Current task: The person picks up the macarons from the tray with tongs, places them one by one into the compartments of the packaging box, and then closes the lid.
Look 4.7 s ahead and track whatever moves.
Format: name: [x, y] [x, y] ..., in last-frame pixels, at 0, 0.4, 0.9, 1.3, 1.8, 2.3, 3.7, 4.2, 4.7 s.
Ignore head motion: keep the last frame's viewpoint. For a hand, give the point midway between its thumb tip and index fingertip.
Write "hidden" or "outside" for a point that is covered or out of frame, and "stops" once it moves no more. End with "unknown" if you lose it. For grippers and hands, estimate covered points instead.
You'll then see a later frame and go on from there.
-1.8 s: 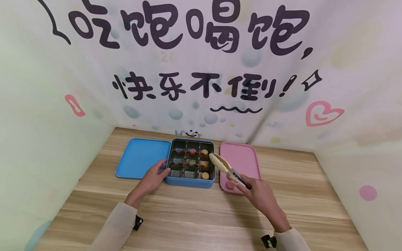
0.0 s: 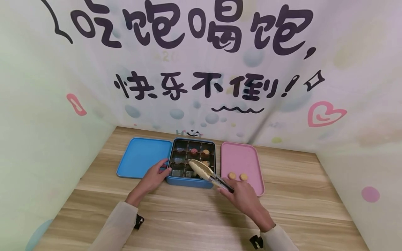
cream-tipped metal tongs: [210, 176] [222, 175] [244, 178] [254, 184] [265, 188] [264, 189] [242, 169] [231, 163] [223, 161]
yellow macaron: [244, 177] [244, 177] [244, 177] [244, 177] [244, 177] [244, 177] [224, 158] [213, 153] [206, 150]
right hand: [219, 184] [231, 183] [249, 184] [258, 187] [272, 196] [271, 197] [247, 178] [236, 172] [228, 171]

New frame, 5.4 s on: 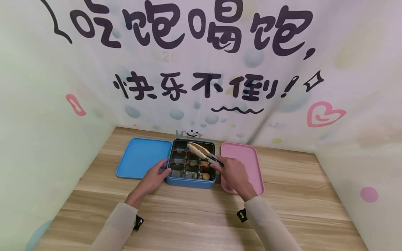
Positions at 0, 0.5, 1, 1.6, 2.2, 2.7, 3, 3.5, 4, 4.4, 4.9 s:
cream-tipped metal tongs: [207, 155] [197, 153] [194, 152] [193, 151] [193, 152] [186, 147] [185, 144] [185, 144] [201, 149] [218, 157] [242, 172]
yellow macaron: [191, 146] [183, 145] [179, 145] [179, 144] [179, 143] hidden hidden hidden [180, 150] stops
right hand: [213, 164] [203, 158] [200, 160] [200, 162] [200, 162] [192, 156] [190, 154] [192, 154] [206, 157] [225, 169] [247, 180]

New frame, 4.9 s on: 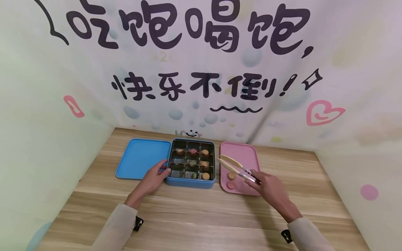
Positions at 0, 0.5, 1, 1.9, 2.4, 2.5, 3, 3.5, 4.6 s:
cream-tipped metal tongs: [241, 172] [254, 184] [255, 185] [250, 178] [240, 170] [236, 169] [216, 167] [202, 168] [215, 170]
yellow macaron: [231, 176] [231, 176] [230, 175] [228, 165] [216, 155] [213, 155] [192, 155] [180, 158] [177, 161]
right hand: [246, 179] [259, 188] [260, 190] [256, 186] [245, 179] [242, 179] [221, 174] [209, 176] [221, 176]

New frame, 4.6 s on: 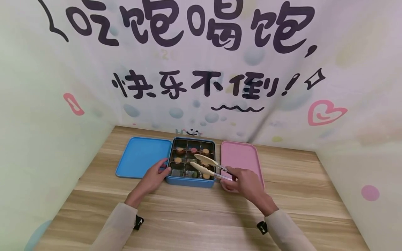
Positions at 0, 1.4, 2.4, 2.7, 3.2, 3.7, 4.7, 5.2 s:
cream-tipped metal tongs: [215, 169] [263, 188] [250, 186] [250, 186] [245, 178] [232, 173] [202, 173] [201, 174]
pink macaron: [229, 186] [229, 186] [227, 179] [226, 177] [221, 167] [209, 161] [180, 165] [176, 173]
right hand: [222, 175] [269, 191] [257, 189] [257, 188] [251, 183] [238, 182] [209, 178] [207, 179]

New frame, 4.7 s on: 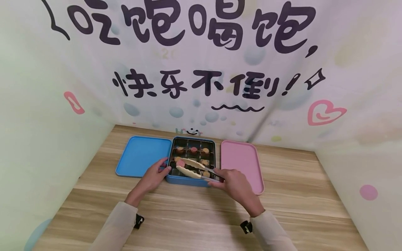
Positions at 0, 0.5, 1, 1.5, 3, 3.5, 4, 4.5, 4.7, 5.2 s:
cream-tipped metal tongs: [202, 172] [201, 173] [208, 169] [232, 160] [275, 169] [283, 174] [281, 178] stops
pink macaron: [180, 164] [176, 172] stops
right hand: [210, 177] [208, 178] [214, 174] [233, 168] [274, 173] [282, 177] [281, 181] [279, 183] [279, 185] [275, 181]

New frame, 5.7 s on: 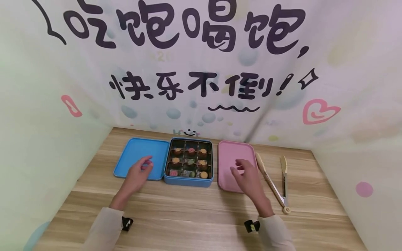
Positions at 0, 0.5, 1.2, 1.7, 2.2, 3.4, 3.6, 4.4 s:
left hand: [152, 160] [132, 157] [117, 161] [115, 165] [114, 170] [105, 168] [105, 166] [115, 161]
right hand: [232, 164] [186, 168] [153, 175] [153, 176] [153, 176] [151, 164] [153, 164] [165, 159]

